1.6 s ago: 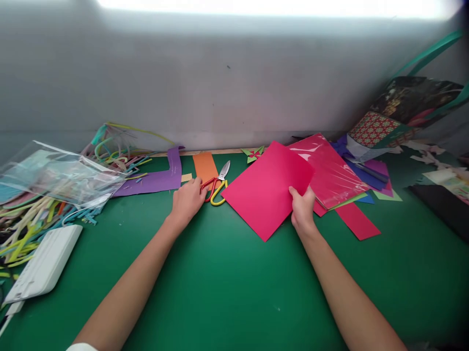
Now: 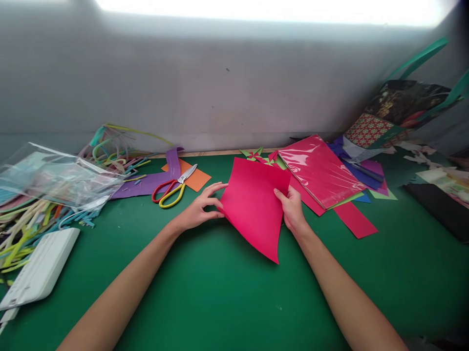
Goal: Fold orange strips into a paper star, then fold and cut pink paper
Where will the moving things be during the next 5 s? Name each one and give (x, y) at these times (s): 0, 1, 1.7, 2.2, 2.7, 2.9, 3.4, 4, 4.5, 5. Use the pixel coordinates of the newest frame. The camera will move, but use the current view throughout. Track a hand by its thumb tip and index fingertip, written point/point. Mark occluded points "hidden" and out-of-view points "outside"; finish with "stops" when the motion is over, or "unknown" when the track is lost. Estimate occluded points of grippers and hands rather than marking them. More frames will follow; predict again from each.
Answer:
pink paper sheet: (255, 206) (243, 198) (241, 197) (241, 198) (241, 198) (241, 198) (243, 205) (241, 209) stops
left hand: (224, 214)/(222, 215) (218, 194)/(217, 193) (216, 193)/(214, 190) (216, 193)/(214, 190) (216, 193)/(214, 190) (216, 193)/(214, 189) (220, 199)/(217, 177) (216, 193)/(217, 184) stops
right hand: (275, 188)/(275, 180) (261, 202)/(261, 199) (260, 202)/(258, 196) (260, 203)/(258, 196) (260, 202)/(257, 195) (260, 200)/(256, 194) (270, 189)/(269, 179) (264, 194)/(263, 186) stops

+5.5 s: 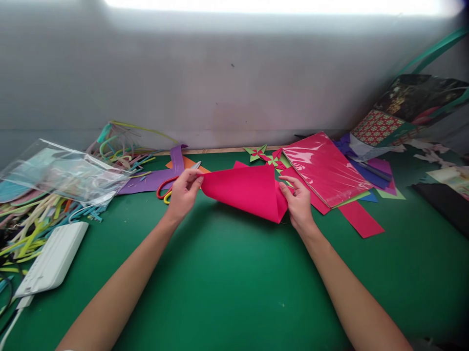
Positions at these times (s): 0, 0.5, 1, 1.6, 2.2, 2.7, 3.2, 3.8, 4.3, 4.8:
pink paper sheet: (248, 191) (246, 210) (239, 217) (237, 217) (240, 212) (248, 229) (240, 224) (238, 226) (238, 233) (237, 230)
small folded orange paper square: hidden hidden (276, 188) (276, 188) (276, 188) (275, 188) (275, 188) (288, 172) stops
left hand: (204, 179)/(203, 177) (212, 205)/(218, 187) (225, 205)/(225, 208) (216, 186)/(215, 176) (201, 231)/(221, 218) (223, 252)/(230, 223) (213, 248)/(220, 217) (214, 265)/(228, 230) (206, 228)/(212, 231) (197, 230)/(208, 240)
right hand: (281, 184)/(279, 177) (253, 211)/(245, 201) (249, 213)/(242, 200) (249, 212)/(243, 200) (254, 206)/(251, 203) (275, 193)/(269, 188) (277, 189)/(284, 186) (255, 203)/(246, 196) (251, 225)/(241, 213) (247, 225)/(239, 206)

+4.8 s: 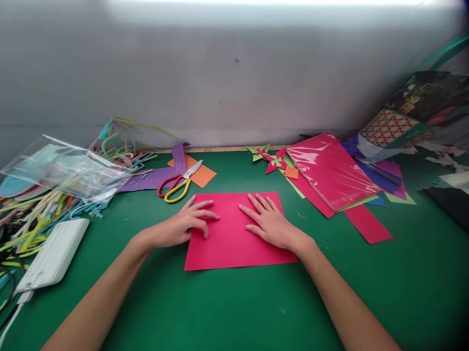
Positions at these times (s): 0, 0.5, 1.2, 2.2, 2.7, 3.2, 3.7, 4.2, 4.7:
pink paper sheet: (236, 232) (247, 240) (249, 243) stops
left hand: (196, 231)/(206, 242) (209, 224)/(209, 226) (222, 226)/(231, 215) (230, 255)/(238, 226) stops
right hand: (247, 227)/(239, 207) (247, 231)/(237, 218) (243, 211)/(236, 212) (245, 224)/(235, 217) (246, 226)/(237, 217) (247, 224)/(238, 217) (249, 222)/(240, 216) stops

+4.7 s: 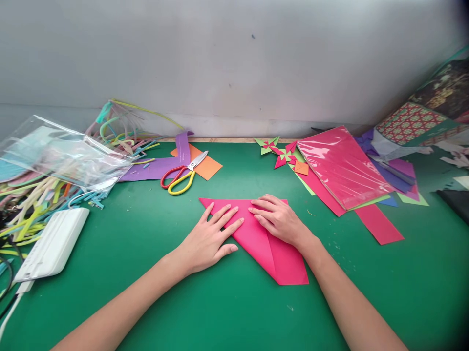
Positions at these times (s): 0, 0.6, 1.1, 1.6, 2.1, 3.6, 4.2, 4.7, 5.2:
left hand: (236, 248)/(245, 220) (206, 202)/(204, 191) (210, 192)/(206, 186) (218, 197)/(208, 181) (222, 197)/(205, 172) (225, 200)/(202, 173) (225, 203)/(203, 173) (225, 202)/(203, 174) (217, 196)/(199, 172)
right hand: (259, 215)/(249, 211) (258, 217)/(249, 211) (257, 218)/(249, 211) (257, 218)/(248, 212) (267, 200)/(260, 188) (271, 205)/(270, 211) stops

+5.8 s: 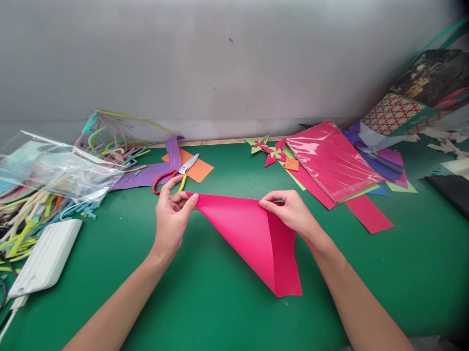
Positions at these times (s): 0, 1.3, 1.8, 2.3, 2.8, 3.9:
left hand: (198, 196)/(185, 177) (193, 194)/(183, 178) (190, 193)/(181, 179) (194, 195)/(195, 191) (202, 203)/(206, 201) (204, 204)/(206, 202)

